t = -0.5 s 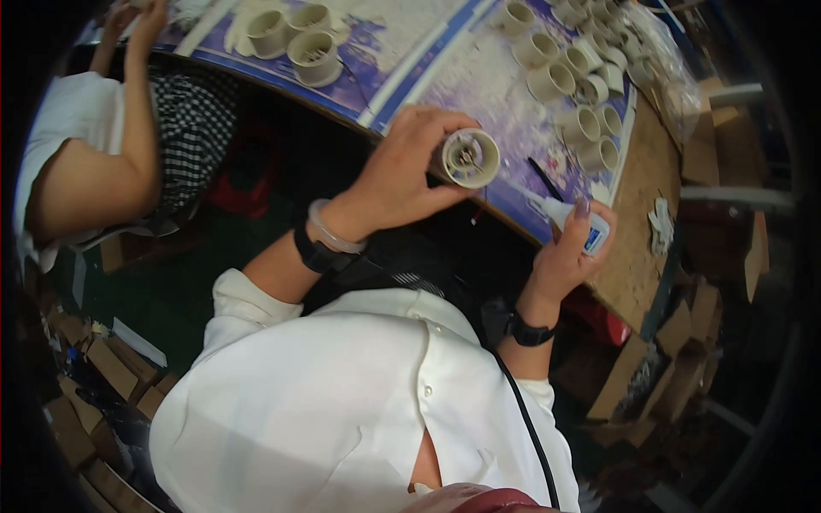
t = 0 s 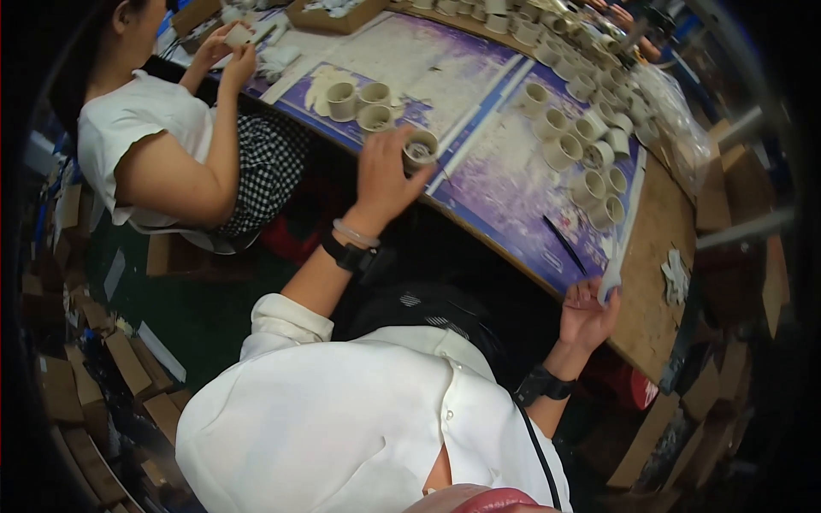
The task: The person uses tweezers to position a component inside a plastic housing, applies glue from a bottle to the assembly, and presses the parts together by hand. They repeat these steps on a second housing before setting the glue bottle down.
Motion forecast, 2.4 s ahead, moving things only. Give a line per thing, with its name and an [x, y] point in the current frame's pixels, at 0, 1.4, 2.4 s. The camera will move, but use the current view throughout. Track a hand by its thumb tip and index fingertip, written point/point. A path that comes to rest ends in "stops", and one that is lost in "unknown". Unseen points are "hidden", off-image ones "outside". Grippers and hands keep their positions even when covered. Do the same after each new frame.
beige cylindrical plastic housing: [419, 151] [413, 112] [413, 112]
left hand: [427, 165]/[413, 130] [367, 188]/[357, 153] [300, 237]/[310, 207]
right hand: [618, 285]/[608, 268] [653, 303]/[669, 285] [772, 259]/[777, 255]

